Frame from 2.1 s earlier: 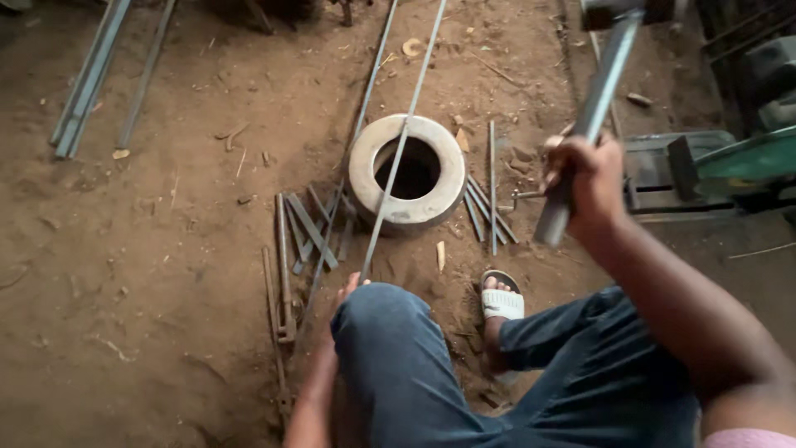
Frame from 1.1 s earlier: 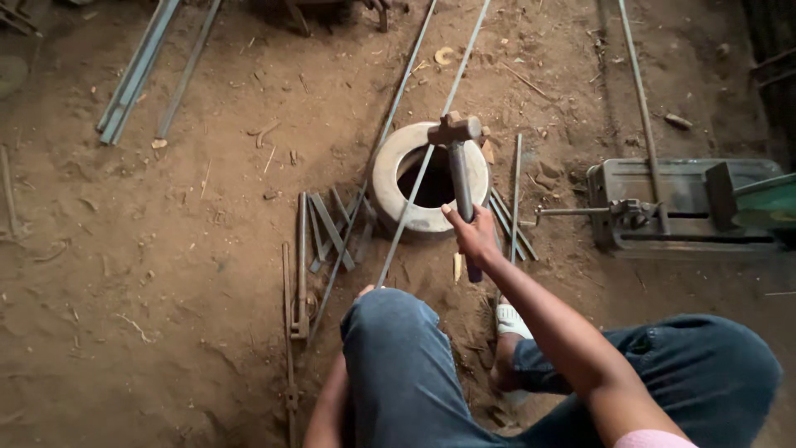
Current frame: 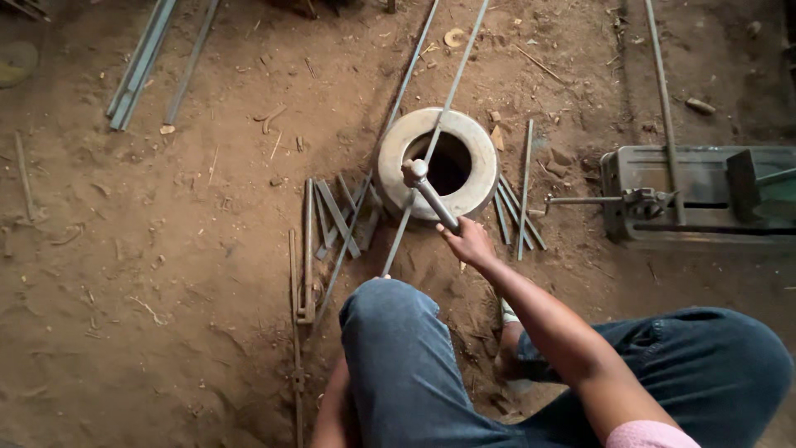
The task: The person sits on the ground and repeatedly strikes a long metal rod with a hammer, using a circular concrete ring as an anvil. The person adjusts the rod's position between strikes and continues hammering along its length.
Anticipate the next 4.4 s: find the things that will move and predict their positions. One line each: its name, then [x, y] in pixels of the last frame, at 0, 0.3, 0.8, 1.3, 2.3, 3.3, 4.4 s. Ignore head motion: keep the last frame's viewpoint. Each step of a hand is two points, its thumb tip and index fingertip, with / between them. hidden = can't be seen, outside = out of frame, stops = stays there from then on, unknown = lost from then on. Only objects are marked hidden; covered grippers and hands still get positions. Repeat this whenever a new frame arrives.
metal-handled hammer: [433, 199] [436, 204] [445, 209] [444, 208] [485, 208] [446, 206] [435, 211]
right hand: [439, 229]/[453, 231] [440, 232]/[454, 235] [446, 235]/[459, 241] [447, 237]/[459, 241] [481, 238]/[493, 235] [446, 241]/[446, 236] [441, 240]/[457, 239]

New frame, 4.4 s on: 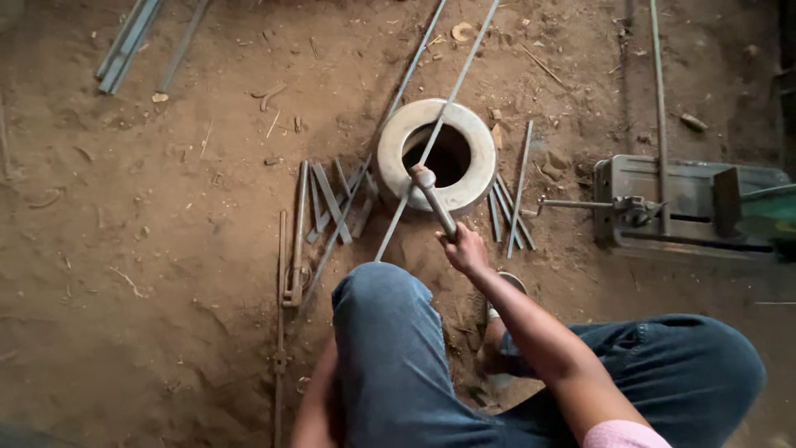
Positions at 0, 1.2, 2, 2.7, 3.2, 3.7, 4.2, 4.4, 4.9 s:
metal-handled hammer: [437, 204] [452, 188] [434, 191] [413, 194] [428, 192] [425, 188] [418, 197] [452, 198] [454, 194]
right hand: [440, 234]/[456, 234] [455, 214]/[470, 230] [430, 213]/[443, 233] [412, 215]/[426, 235] [425, 213]/[439, 233] [422, 211]/[432, 231] [422, 215]/[431, 228] [442, 216]/[453, 234] [455, 220]/[465, 235]

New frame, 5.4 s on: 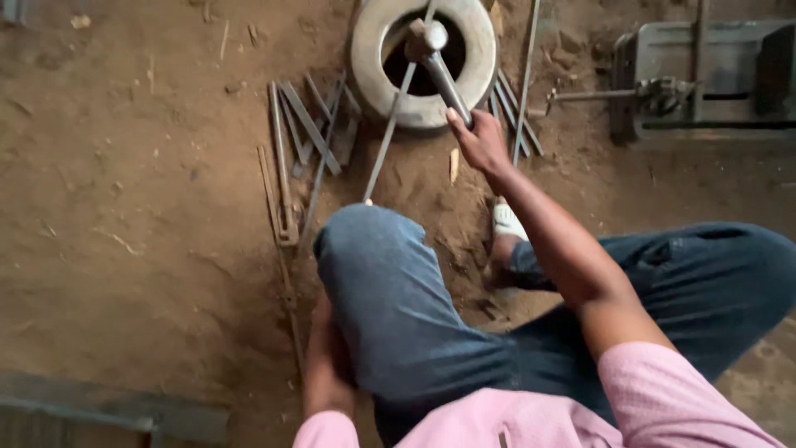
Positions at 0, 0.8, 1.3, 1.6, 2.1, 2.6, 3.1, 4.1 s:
metal-handled hammer: [444, 80] [488, 45] [510, 39] [511, 35] [492, 34] [439, 95] [448, 83] [476, 77]
right hand: [454, 118]/[470, 136] [479, 73]/[485, 92] [503, 55]/[499, 85] [509, 57]/[501, 83] [485, 73]/[490, 98] [445, 115]/[464, 129] [452, 101]/[463, 121] [477, 108]/[488, 128]

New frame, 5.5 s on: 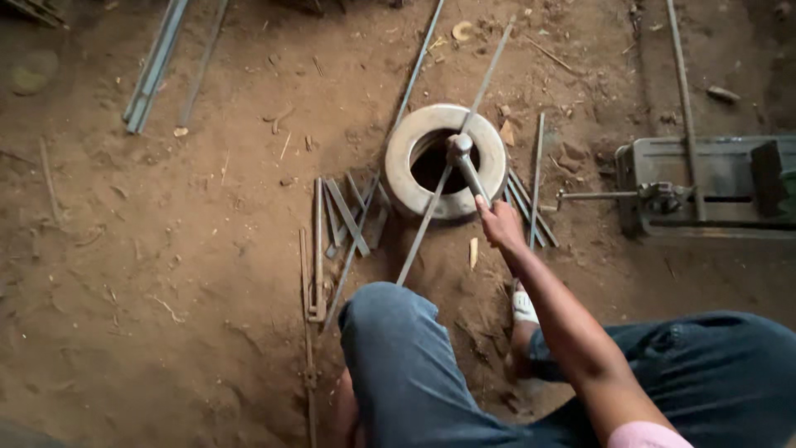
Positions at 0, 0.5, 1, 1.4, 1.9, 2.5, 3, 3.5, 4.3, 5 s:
metal-handled hammer: [471, 177] [474, 185] [474, 184] [473, 185] [476, 187] [472, 190] [470, 178] [483, 161] [485, 184] [485, 183]
long square metal rod: [445, 175] [446, 184] [446, 184] [443, 185] [447, 184] [448, 191] [436, 194] [453, 177] [435, 182] [485, 177]
left hand: [365, 370]/[361, 368] [365, 375]/[364, 372] [362, 374]/[360, 375] [367, 377]/[365, 371] [365, 369]/[361, 356] [367, 371]/[372, 365] [361, 368]/[357, 358] [373, 365]/[370, 366] [372, 325]/[371, 334] [501, 238]/[501, 249]
right hand: [480, 202]/[491, 228] [478, 204]/[487, 228] [479, 205]/[487, 230] [479, 204]/[487, 230] [479, 206]/[487, 231] [477, 214]/[483, 234] [481, 203]/[486, 225] [485, 188]/[485, 207] [470, 209]/[482, 220] [490, 227]/[489, 228]

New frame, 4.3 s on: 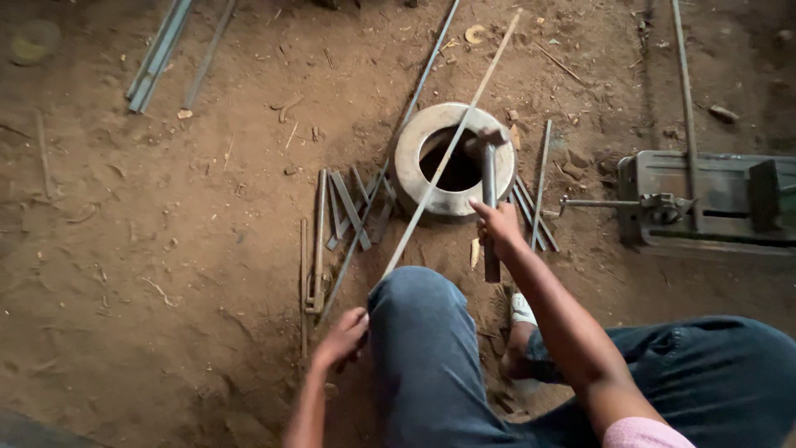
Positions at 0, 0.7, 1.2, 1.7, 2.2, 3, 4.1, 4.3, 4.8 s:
metal-handled hammer: [489, 178] [487, 178] [486, 195] [487, 192] [497, 197] [494, 197] [506, 188] [509, 190] [500, 188]
long square metal rod: [438, 174] [496, 164] [531, 184] [517, 180] [513, 183] [513, 182] [516, 195] stops
left hand: [368, 315]/[367, 324] [509, 225]/[508, 237] [556, 251]/[557, 265] [527, 241]/[535, 255] [492, 241]/[523, 241] [532, 252]/[524, 245] [540, 273]/[524, 266] [532, 280]/[516, 272] [543, 294]/[527, 283]
right hand: [472, 202]/[484, 214] [490, 222]/[488, 223] [480, 221]/[482, 224] [481, 228]/[485, 231] [476, 225]/[483, 230] [478, 232]/[486, 240] [488, 222]/[497, 230] stops

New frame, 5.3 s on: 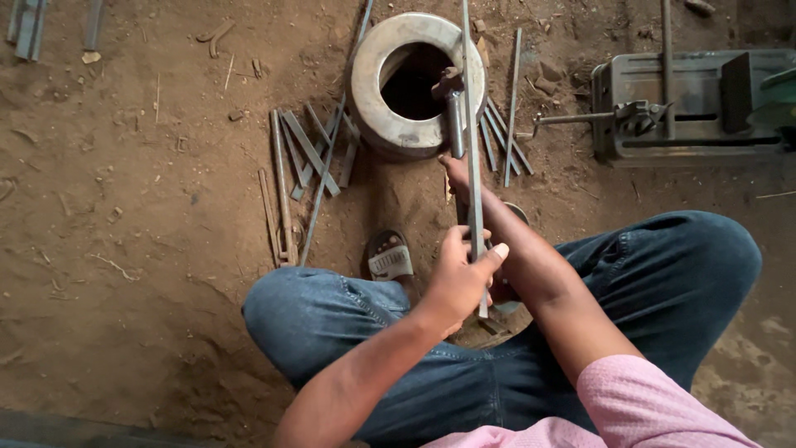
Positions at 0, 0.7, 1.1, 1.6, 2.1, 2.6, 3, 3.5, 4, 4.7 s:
metal-handled hammer: [455, 122] [462, 117] [458, 110] [458, 114] [456, 120] [453, 115] [449, 116] [437, 76] [424, 75] [416, 113]
long square metal rod: [473, 149] [450, 142] [445, 141] [431, 139] [430, 135] [333, 126] [358, 139] [378, 132] [377, 135] [391, 121]
left hand: [503, 247]/[487, 234] [468, 191]/[473, 178] [466, 206]/[466, 194] [446, 203]/[448, 193] [446, 196]/[455, 186] [306, 193]/[316, 171] [322, 249]/[314, 233] [322, 305]/[325, 313] [316, 303]/[306, 291] [320, 306]/[310, 300]
right hand: [441, 155]/[452, 161] [445, 155]/[450, 158] [447, 148]/[453, 159] [444, 152]/[453, 163] [442, 153]/[451, 167] [439, 149]/[452, 163] [440, 138]/[448, 160] [437, 104]/[441, 124] [431, 100]/[435, 126] [428, 136]/[439, 164]

